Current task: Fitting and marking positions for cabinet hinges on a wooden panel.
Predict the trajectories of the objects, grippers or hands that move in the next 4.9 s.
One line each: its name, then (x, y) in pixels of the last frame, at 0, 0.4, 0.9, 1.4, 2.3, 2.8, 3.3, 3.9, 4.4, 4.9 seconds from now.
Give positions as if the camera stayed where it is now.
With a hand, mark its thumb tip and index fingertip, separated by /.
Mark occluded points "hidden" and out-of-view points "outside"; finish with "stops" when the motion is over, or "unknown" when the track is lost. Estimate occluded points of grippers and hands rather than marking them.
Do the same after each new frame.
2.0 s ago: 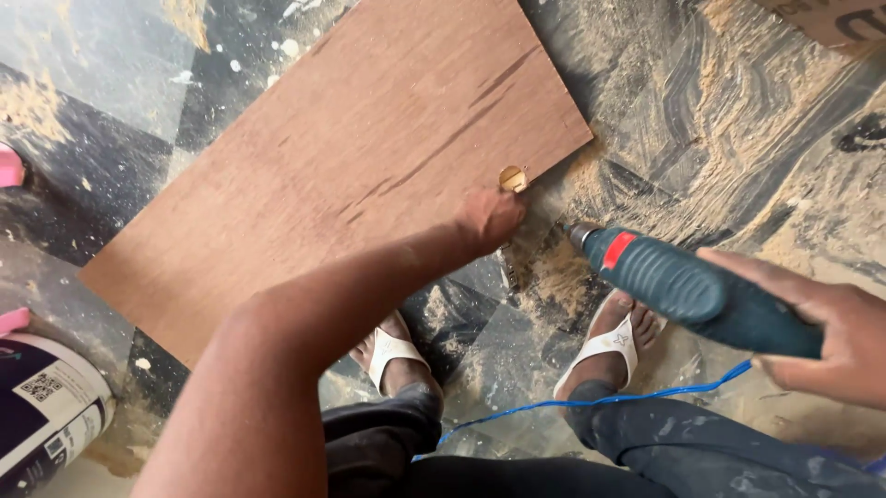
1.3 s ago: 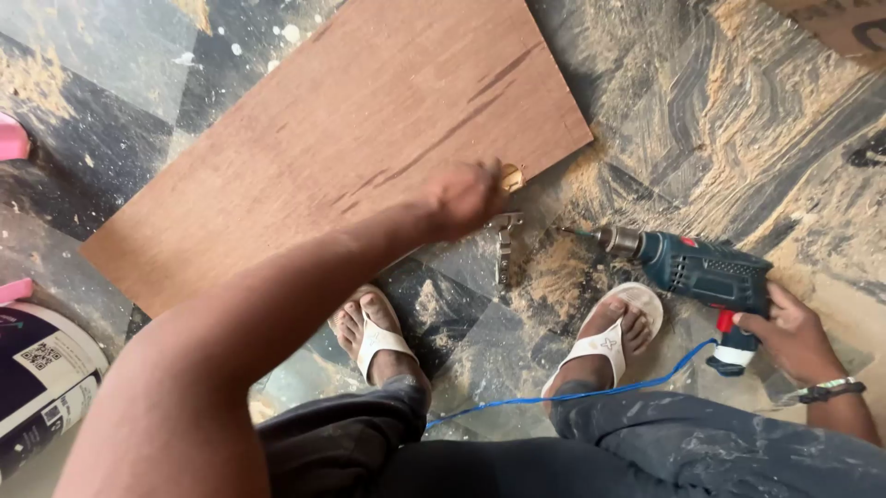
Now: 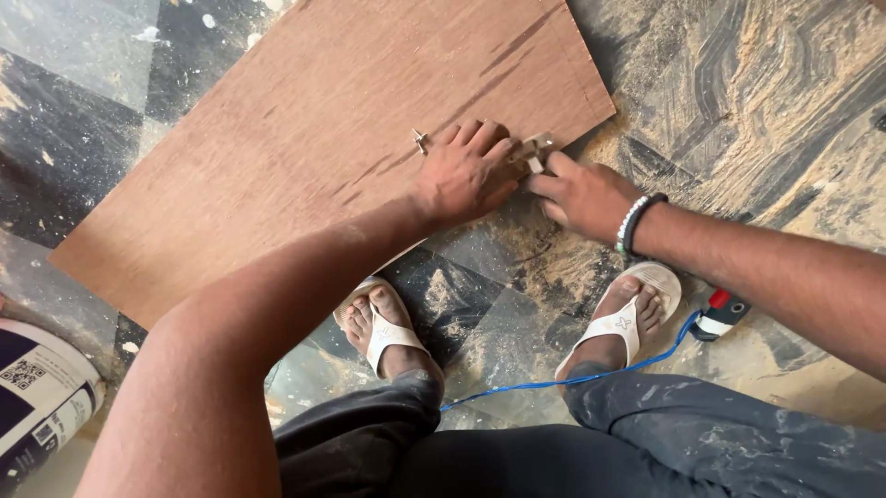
metal cabinet hinge: (534, 156) (532, 158) (529, 166) (529, 162) (532, 168) (536, 173) (535, 170) (521, 150) (512, 144) (513, 147)
left hand: (513, 187)/(514, 144) (511, 181)/(515, 151) (507, 175)/(509, 151) (508, 145)/(500, 125) (507, 144)/(505, 107) (508, 145)/(495, 104) (508, 146)/(494, 107) (500, 128)/(499, 118) (499, 128)/(485, 118) (497, 128)/(483, 116)
right hand: (547, 210)/(539, 189) (552, 209)/(535, 185) (539, 202)/(549, 171) (534, 195)/(545, 180) (523, 184)/(543, 189) (526, 163)/(556, 190) (547, 217)/(545, 154) (530, 170)/(527, 147) (528, 155)/(510, 131) (537, 164)/(514, 143)

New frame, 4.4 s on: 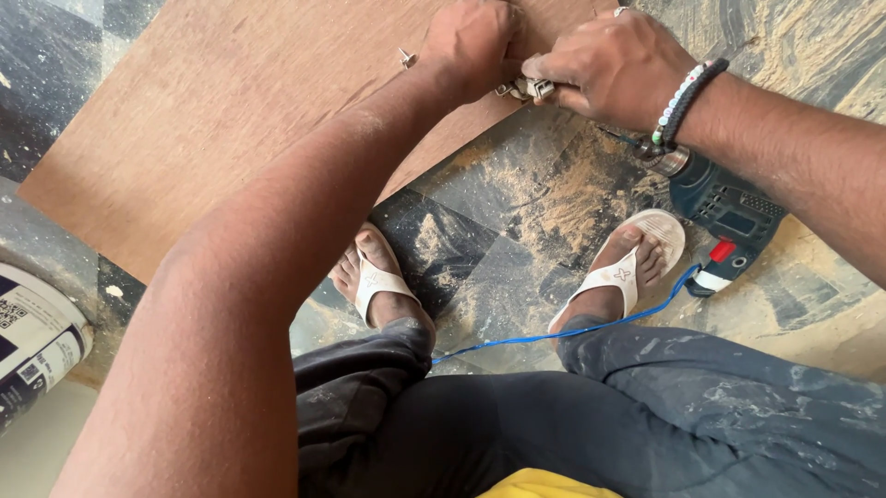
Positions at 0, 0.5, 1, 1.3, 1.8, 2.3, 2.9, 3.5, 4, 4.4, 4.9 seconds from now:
left hand: (519, 68)/(504, 55) (516, 68)/(501, 52) (517, 68)/(502, 33) (520, 70)/(499, 50) (517, 69)/(500, 57) (533, 62)/(513, 54) (518, 89)/(526, 49) (510, 99)/(510, 81) (514, 99)/(516, 82) stops
right hand: (551, 99)/(534, 69) (560, 111)/(536, 84) (582, 79)/(576, 48) (617, 34)/(624, 16) (592, 56)/(594, 35) (557, 73)/(557, 46) (563, 67)/(568, 48) (558, 75)/(564, 49) stops

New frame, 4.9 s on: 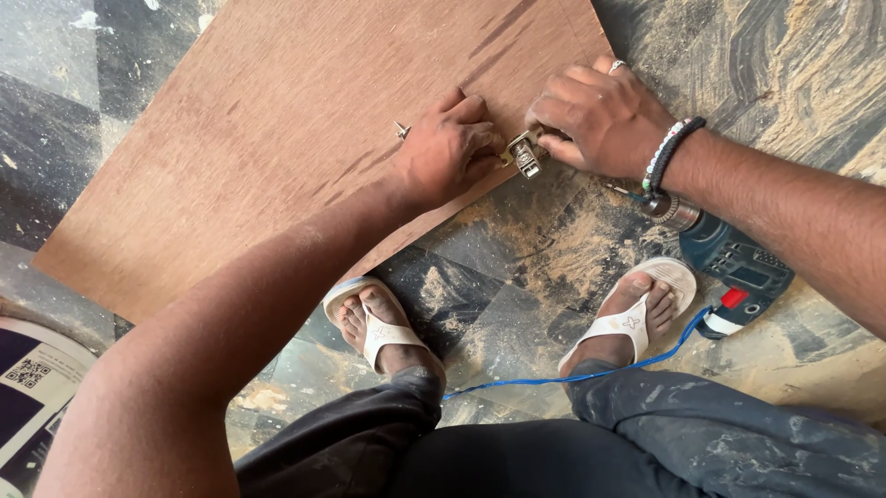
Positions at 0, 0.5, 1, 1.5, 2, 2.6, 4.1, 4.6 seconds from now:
metal cabinet hinge: (523, 155) (526, 152) (525, 151) (524, 150) (519, 150) (513, 158) (485, 179) (457, 191)
left hand: (501, 164)/(499, 153) (500, 159)/(497, 153) (504, 168)/(487, 155) (503, 167)/(488, 153) (495, 157)/(491, 151) (485, 142)/(484, 145) (457, 189)/(454, 185) (467, 223)/(451, 174)
right hand: (545, 139)/(549, 116) (547, 139)/(551, 114) (544, 138)/(551, 116) (542, 135)/(549, 114) (541, 141)/(542, 115) (512, 182)/(503, 149) (500, 268)/(469, 197) (511, 174)/(502, 140)

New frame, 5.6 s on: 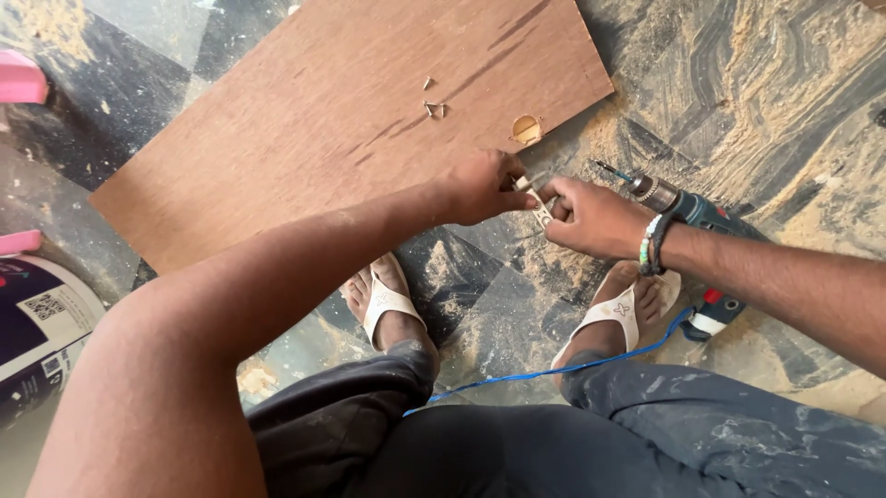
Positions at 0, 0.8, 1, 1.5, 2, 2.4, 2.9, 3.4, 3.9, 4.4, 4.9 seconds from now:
metal cabinet hinge: (536, 202) (539, 212) (554, 218) (545, 214) (521, 188) (532, 184) (521, 187) (519, 189) (523, 195) (527, 211) (527, 206)
left hand: (535, 207)/(513, 189) (548, 195)/(505, 204) (556, 208)/(506, 226) (535, 187)/(517, 211) (521, 160)/(513, 186) (503, 150)/(485, 150) (504, 198)/(498, 157) (505, 197)/(496, 164) (501, 205)/(489, 160) (496, 195)/(487, 157) (479, 231)/(511, 194)
right hand: (551, 228)/(546, 199) (538, 243)/(556, 226) (541, 239)/(545, 221) (535, 234)/(549, 222) (542, 220)/(546, 211) (545, 225)/(549, 223) (534, 228)/(538, 224) (534, 231)/(540, 221) (540, 236)/(542, 229) (545, 249)/(549, 244) (539, 248)/(550, 249)

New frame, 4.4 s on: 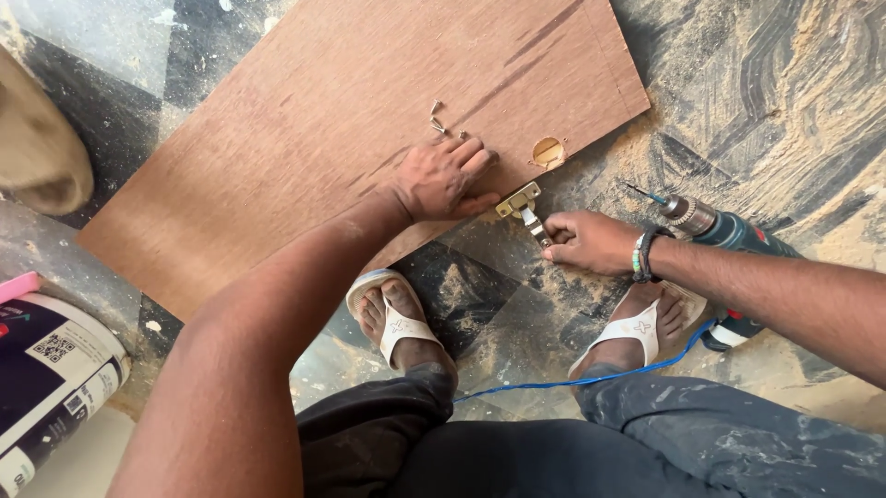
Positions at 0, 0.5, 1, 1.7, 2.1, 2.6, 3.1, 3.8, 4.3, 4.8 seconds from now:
metal cabinet hinge: (527, 213) (529, 211) (530, 209) (522, 213) (522, 209) (506, 208) (506, 200) (502, 203) stops
red pen: hidden hidden hidden hidden hidden hidden hidden (541, 161) (512, 185) (519, 182)
left hand: (497, 201)/(487, 159) (479, 237)/(513, 200) (477, 237)/(511, 207) (519, 222)/(525, 226) (513, 210)/(516, 224) (497, 201)/(507, 224) (496, 194)/(505, 218) (493, 197)/(499, 216) stops
right hand: (546, 254)/(550, 247) (541, 254)/(552, 253) (538, 241)/(551, 238) (533, 231)/(544, 237) (534, 233)/(550, 243) (646, 78)/(635, 86) unknown

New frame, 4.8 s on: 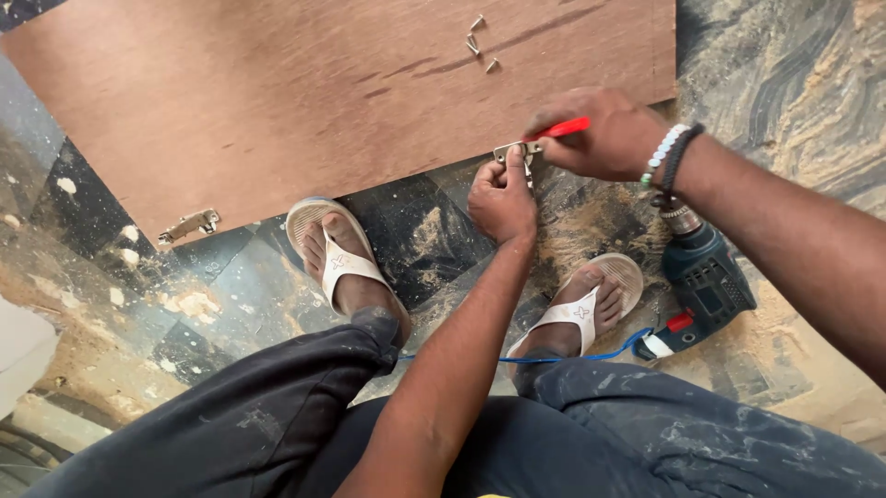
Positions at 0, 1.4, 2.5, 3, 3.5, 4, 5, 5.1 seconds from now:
metal cabinet hinge: (522, 156) (539, 159) (532, 149) (537, 151) (666, 221) (638, 219) (545, 165) (557, 157)
red pen: (559, 130) (722, 53) (703, 65) (709, 69) (695, 65) (718, 90) (704, 91) (703, 92)
left hand: (516, 147)/(516, 170) (532, 134)/(529, 161) (528, 125)/(524, 172) (534, 125)/(528, 176) (668, 221)/(640, 220) (645, 221)/(624, 231) (536, 145)/(551, 161) (553, 156)/(567, 178)
right hand: (542, 146)/(538, 135) (695, 70)/(687, 64) (689, 82)/(678, 74) (691, 88)/(676, 82) (682, 86)/(671, 78) (692, 109)/(680, 101) (679, 111)/(668, 101) (679, 113)/(668, 103)

